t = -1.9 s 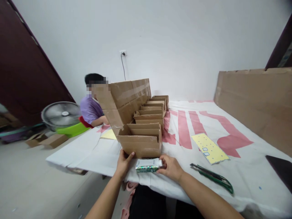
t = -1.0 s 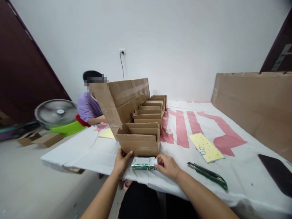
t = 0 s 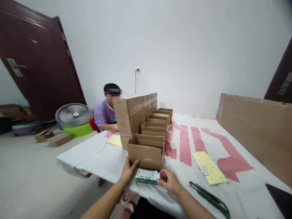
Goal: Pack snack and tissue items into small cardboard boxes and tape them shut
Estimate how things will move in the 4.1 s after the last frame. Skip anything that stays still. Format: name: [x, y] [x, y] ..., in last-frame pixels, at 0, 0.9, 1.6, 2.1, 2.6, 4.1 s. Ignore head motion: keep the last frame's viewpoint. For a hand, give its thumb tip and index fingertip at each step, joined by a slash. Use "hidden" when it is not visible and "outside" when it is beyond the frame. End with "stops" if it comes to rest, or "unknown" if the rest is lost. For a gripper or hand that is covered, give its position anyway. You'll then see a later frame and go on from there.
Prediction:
open small cardboard box: [156, 123] [156, 123] [156, 123] [157, 122] [159, 120] [161, 117]
left hand: [137, 159]/[133, 154] [137, 160]/[133, 154] [135, 162]/[131, 157] [136, 165]/[132, 158] [138, 160]/[133, 156] [139, 161]/[134, 155]
right hand: [158, 181]/[160, 177] [166, 139]/[168, 132] [165, 123]/[164, 119] unknown

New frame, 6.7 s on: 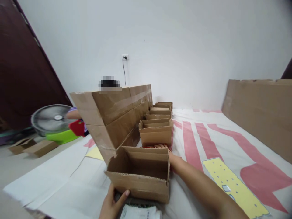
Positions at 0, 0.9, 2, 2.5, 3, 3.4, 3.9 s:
open small cardboard box: [140, 174] [141, 175] [144, 165] [149, 154] [152, 149] [153, 148] hidden
green and white drink carton: [141, 213] [141, 213] [141, 213] [141, 213] [141, 213] [138, 214] [148, 170]
red snack packet: [155, 147] [159, 142] [173, 140] stops
left hand: [127, 188]/[122, 178] [127, 188]/[122, 178] [130, 184]/[128, 175] [138, 162]/[135, 159] [139, 159]/[137, 155] [139, 159]/[136, 155] unknown
right hand: [154, 154]/[151, 149] [160, 144]/[157, 139] unknown

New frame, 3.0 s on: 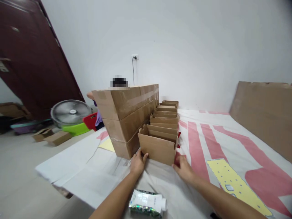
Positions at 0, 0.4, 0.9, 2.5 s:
green and white drink carton: [147, 204] [145, 202] [153, 165] [156, 163]
right hand: [173, 165]/[173, 160] outside/[145, 197] [158, 173]/[157, 160] [175, 142]/[174, 134]

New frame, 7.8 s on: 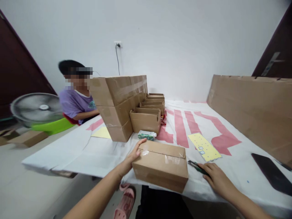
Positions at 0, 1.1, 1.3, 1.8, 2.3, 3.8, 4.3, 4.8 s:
taped small cardboard box: [161, 165] [164, 170] [165, 169] [163, 164] stops
green utility knife: [203, 171] [163, 142] [167, 140] [198, 147] [213, 145] [216, 164] [221, 180] [221, 180]
left hand: [138, 150]/[144, 139] [142, 153]/[147, 142] [143, 153]/[147, 142] [142, 153]/[146, 142] [142, 153]/[146, 141] [143, 153]/[147, 141] [146, 154]/[148, 142] [148, 155]/[147, 156]
right hand: [204, 174]/[197, 165] [153, 152]/[150, 148] [155, 153]/[154, 150] [191, 152]/[181, 151] [211, 147]/[196, 144] [218, 165]/[203, 158] [196, 165]/[193, 154] [178, 172]/[177, 160]

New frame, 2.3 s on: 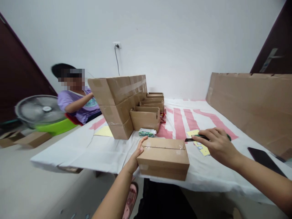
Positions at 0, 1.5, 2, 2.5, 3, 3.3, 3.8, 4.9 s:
green utility knife: [208, 138] [212, 156] [215, 170] stops
left hand: [142, 147]/[147, 137] [143, 147]/[147, 137] [146, 148]/[148, 137] [148, 149]/[147, 150] [151, 145]/[151, 148] [147, 142]/[149, 142] [147, 141]/[148, 144] [147, 143]/[148, 146]
right hand: [207, 140]/[193, 138] [214, 157]/[200, 151] [193, 157]/[190, 148] [176, 164]/[175, 153] stops

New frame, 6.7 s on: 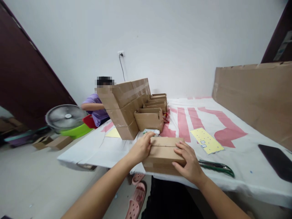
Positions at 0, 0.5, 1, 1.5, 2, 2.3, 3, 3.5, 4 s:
strip of clear tape: [151, 141] [150, 141] [166, 158] [183, 179] [191, 193] [225, 187] [270, 174] hidden hidden
left hand: [148, 144]/[155, 134] [149, 145]/[152, 135] [163, 159]/[162, 153] [177, 182]/[176, 173] [187, 194]/[184, 185] [185, 193]/[184, 190] [195, 207]/[192, 209] [193, 214]/[188, 212] [153, 151]/[155, 142]
right hand: [176, 161]/[175, 151] [176, 161]/[175, 151] [179, 165]/[180, 150] [189, 179]/[189, 185] [193, 194]/[194, 200] [224, 184]/[224, 189] [269, 173]/[270, 173] [263, 154]/[279, 153] [257, 159]/[262, 154]

